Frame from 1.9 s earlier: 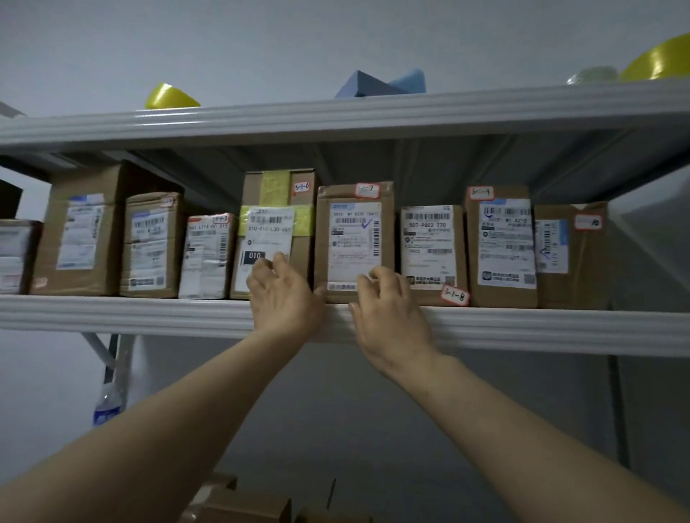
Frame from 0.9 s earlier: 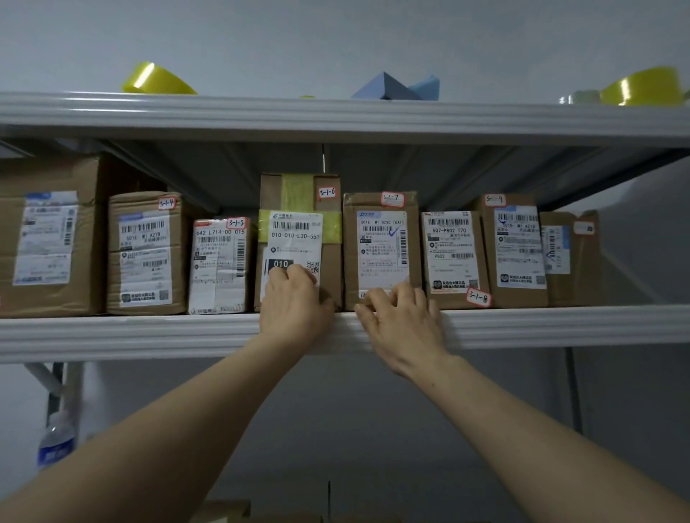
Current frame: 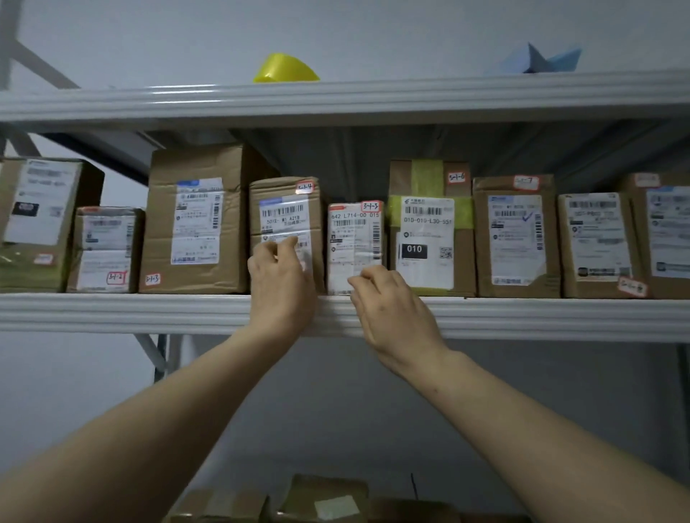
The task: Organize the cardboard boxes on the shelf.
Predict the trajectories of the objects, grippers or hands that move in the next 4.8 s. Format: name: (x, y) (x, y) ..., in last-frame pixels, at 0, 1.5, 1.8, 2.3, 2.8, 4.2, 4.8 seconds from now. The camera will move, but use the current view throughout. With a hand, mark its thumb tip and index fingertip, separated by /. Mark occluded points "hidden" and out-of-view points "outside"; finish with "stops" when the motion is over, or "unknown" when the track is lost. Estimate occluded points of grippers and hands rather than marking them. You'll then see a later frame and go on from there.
left hand: (305, 261)/(289, 233) (141, 268)/(122, 228) (144, 268)/(130, 229) (99, 258)/(79, 220) (25, 275)/outside outside/(7, 331) outside/(35, 508)
right hand: (358, 296)/(359, 292) (176, 290)/(195, 293) (156, 287)/(188, 285) (125, 288)/(154, 278) (23, 297)/(55, 294) outside outside/(113, 488)

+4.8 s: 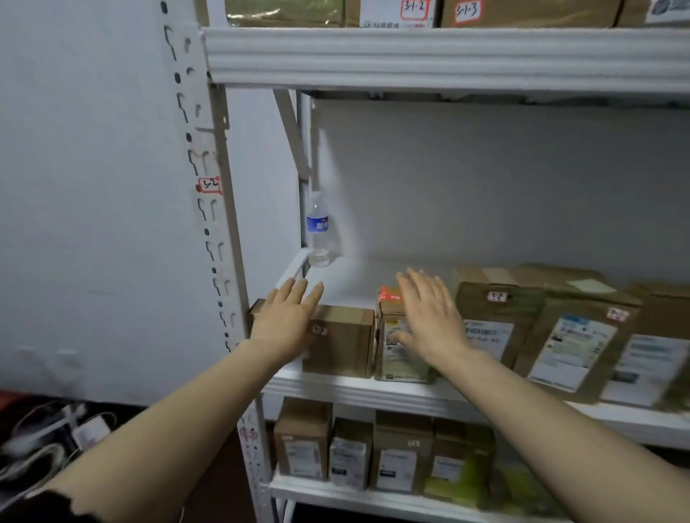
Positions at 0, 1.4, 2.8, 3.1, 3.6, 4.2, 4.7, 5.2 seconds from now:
brown box with olive tape and white label: (494, 318) (494, 318) (506, 330) (504, 333) (510, 324) stops
worn taped box with blue-topped label: (577, 336) (577, 336) (577, 336) (577, 336) (577, 336) (569, 339) (577, 345) (589, 326)
tall brown box with 060 label: (652, 350) (652, 350) (652, 350) (652, 350) (652, 350) (652, 350) (652, 350) (628, 350)
left hand: (314, 328)/(320, 275) (360, 355)/(353, 290) (527, 292)/(507, 257) (524, 294)/(509, 261) (578, 281)/(545, 243) (581, 295)/(573, 288) (611, 308)/(610, 279) outside
right hand: (387, 326)/(398, 263) (400, 352)/(419, 296) (537, 416)/(526, 388) (536, 417)/(526, 386) (553, 418)/(546, 390) (562, 417)/(555, 391) (597, 425)/(593, 396) outside/(669, 415)

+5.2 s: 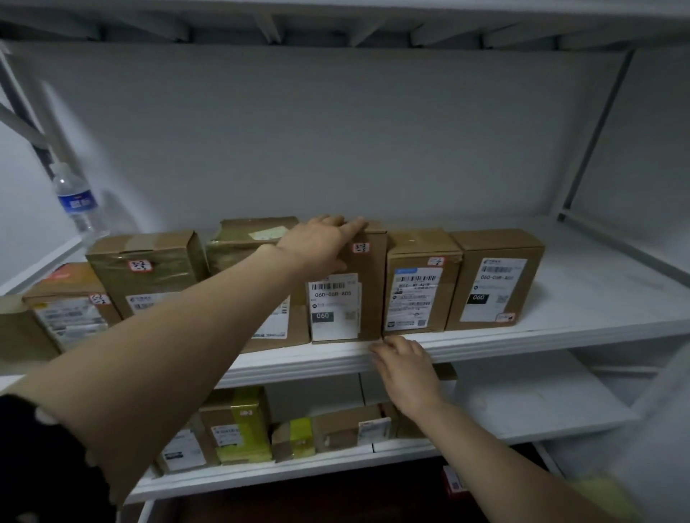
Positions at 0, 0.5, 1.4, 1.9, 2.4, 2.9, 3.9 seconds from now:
tall brown box with 060 label: (347, 289) (339, 289) (288, 265) stops
left hand: (345, 260)/(365, 212) (341, 248)/(362, 208) (398, 252)/(393, 194) (488, 259)/(481, 240) (477, 251)/(477, 236) (490, 258)/(507, 228) (339, 426)/(350, 394)
right hand: (373, 355)/(366, 342) (369, 348)/(365, 340) (422, 344)/(415, 328) (461, 348)/(456, 321) (454, 348)/(450, 322) (466, 353)/(463, 325) (421, 439)/(420, 443)

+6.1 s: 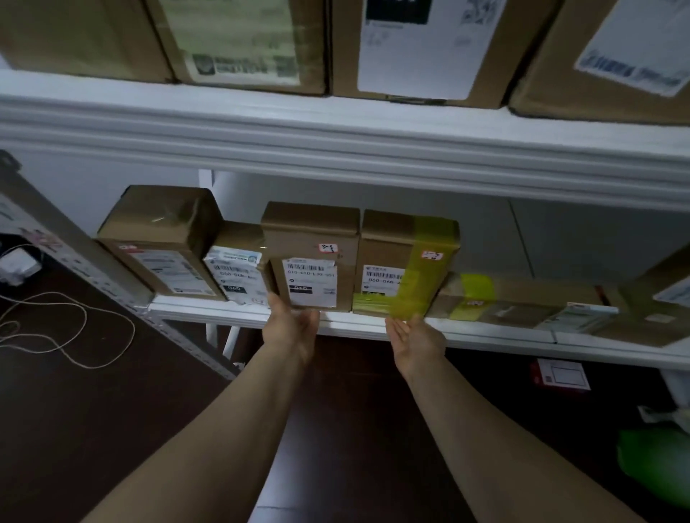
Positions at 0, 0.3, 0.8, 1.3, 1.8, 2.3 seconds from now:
left hand: (279, 288)/(295, 305) (273, 282)/(296, 296) (275, 280)/(298, 292) (231, 304)/(256, 312) (151, 284)/(180, 289) (147, 276)/(181, 278)
right hand: (406, 313)/(398, 318) (404, 310)/(396, 313) (398, 309)/(395, 311) (324, 321)/(318, 326) (240, 297)/(242, 297) (241, 294)/(244, 296)

